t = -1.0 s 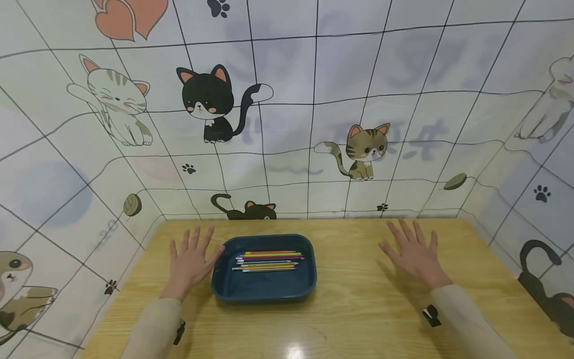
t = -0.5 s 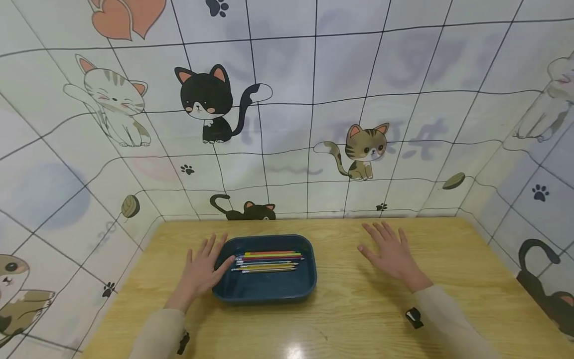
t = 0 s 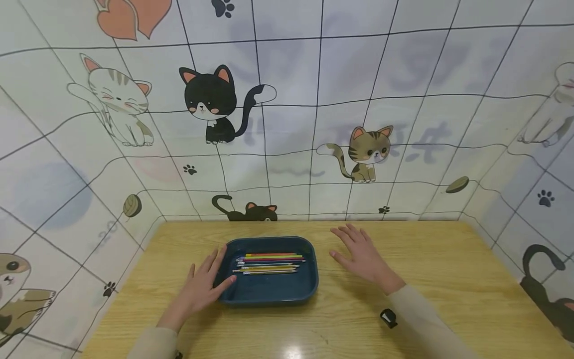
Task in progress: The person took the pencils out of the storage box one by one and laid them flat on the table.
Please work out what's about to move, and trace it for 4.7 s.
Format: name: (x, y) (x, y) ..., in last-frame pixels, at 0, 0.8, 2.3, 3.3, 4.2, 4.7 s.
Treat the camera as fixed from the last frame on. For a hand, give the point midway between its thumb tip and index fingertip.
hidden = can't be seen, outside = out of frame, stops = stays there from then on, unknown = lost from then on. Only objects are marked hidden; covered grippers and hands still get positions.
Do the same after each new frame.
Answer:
light wooden pencil with white tip: (269, 272) (269, 272) (271, 271) (271, 267) (287, 249) (315, 249)
right hand: (335, 241) (293, 252) (277, 273) (274, 268) (291, 251) (318, 248)

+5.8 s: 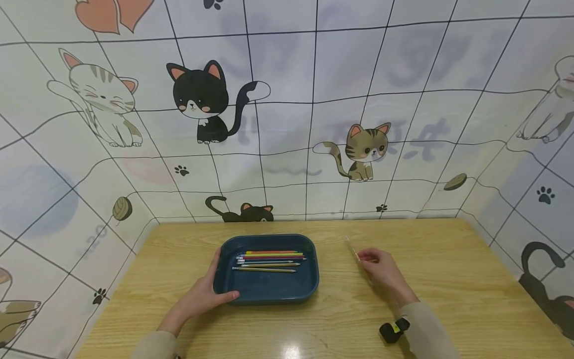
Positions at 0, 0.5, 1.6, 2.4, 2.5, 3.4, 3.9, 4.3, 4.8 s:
right hand: (363, 259) (367, 262) (366, 260) (352, 250) (347, 249) (299, 251) (279, 260) (272, 264) (267, 268)

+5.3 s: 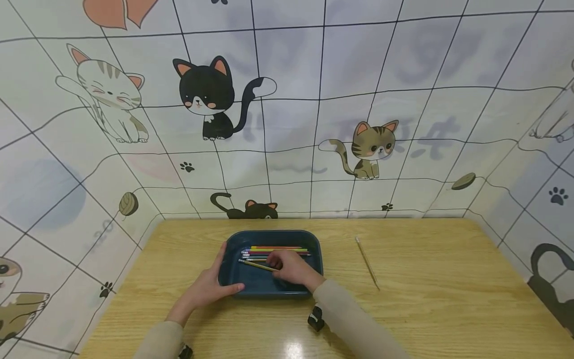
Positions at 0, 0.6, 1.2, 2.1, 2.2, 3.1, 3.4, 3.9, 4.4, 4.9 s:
yellow wooden pencil with white tip: (269, 268) (269, 273) (268, 274) (267, 265) (268, 264) (290, 251) (305, 248) (325, 251) (342, 254) (357, 256)
right hand: (273, 270) (273, 274) (273, 276) (273, 268) (273, 267) (294, 252) (310, 250) (330, 251) (346, 255) (362, 257)

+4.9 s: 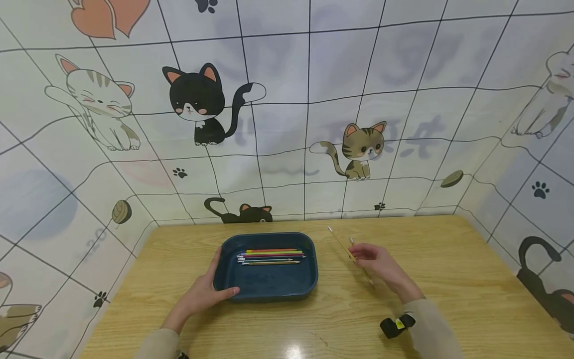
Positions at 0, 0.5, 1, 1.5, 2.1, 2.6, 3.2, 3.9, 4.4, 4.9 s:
yellow wooden pencil with white tip: (351, 255) (364, 257) (370, 261) stops
right hand: (355, 256) (369, 258) (374, 261) (374, 261) (375, 265) (375, 266) (373, 258) (354, 255) (340, 250) (327, 248)

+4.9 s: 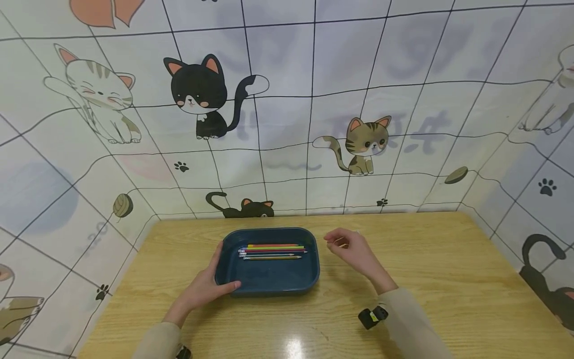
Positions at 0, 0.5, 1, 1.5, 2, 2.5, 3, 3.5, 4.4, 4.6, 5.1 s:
tan wooden pencil with white tip: (272, 257) (272, 257) (272, 257) (272, 257) (272, 257) (271, 260) (271, 265) (270, 270) (269, 268) (269, 264) (274, 258)
right hand: (330, 244) (310, 250) (294, 254) (279, 259) (272, 262) (273, 264) (272, 268) (274, 270) (272, 269) (273, 266) (277, 259)

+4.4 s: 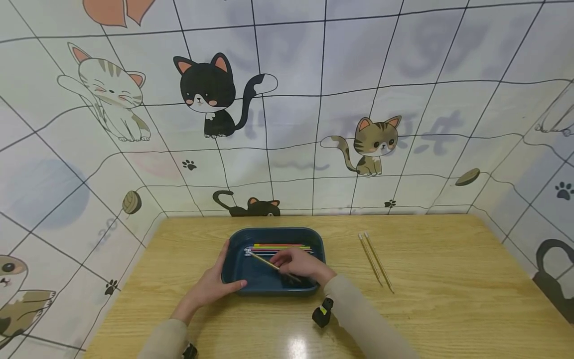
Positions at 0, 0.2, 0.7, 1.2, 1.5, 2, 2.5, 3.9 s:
tan wooden pencil with white tip: (275, 267) (275, 263) (280, 257) (295, 252) (308, 251) (337, 256) (359, 258) (387, 261)
right hand: (278, 269) (279, 265) (284, 259) (298, 253) (311, 251) (340, 255) (361, 258) (390, 259)

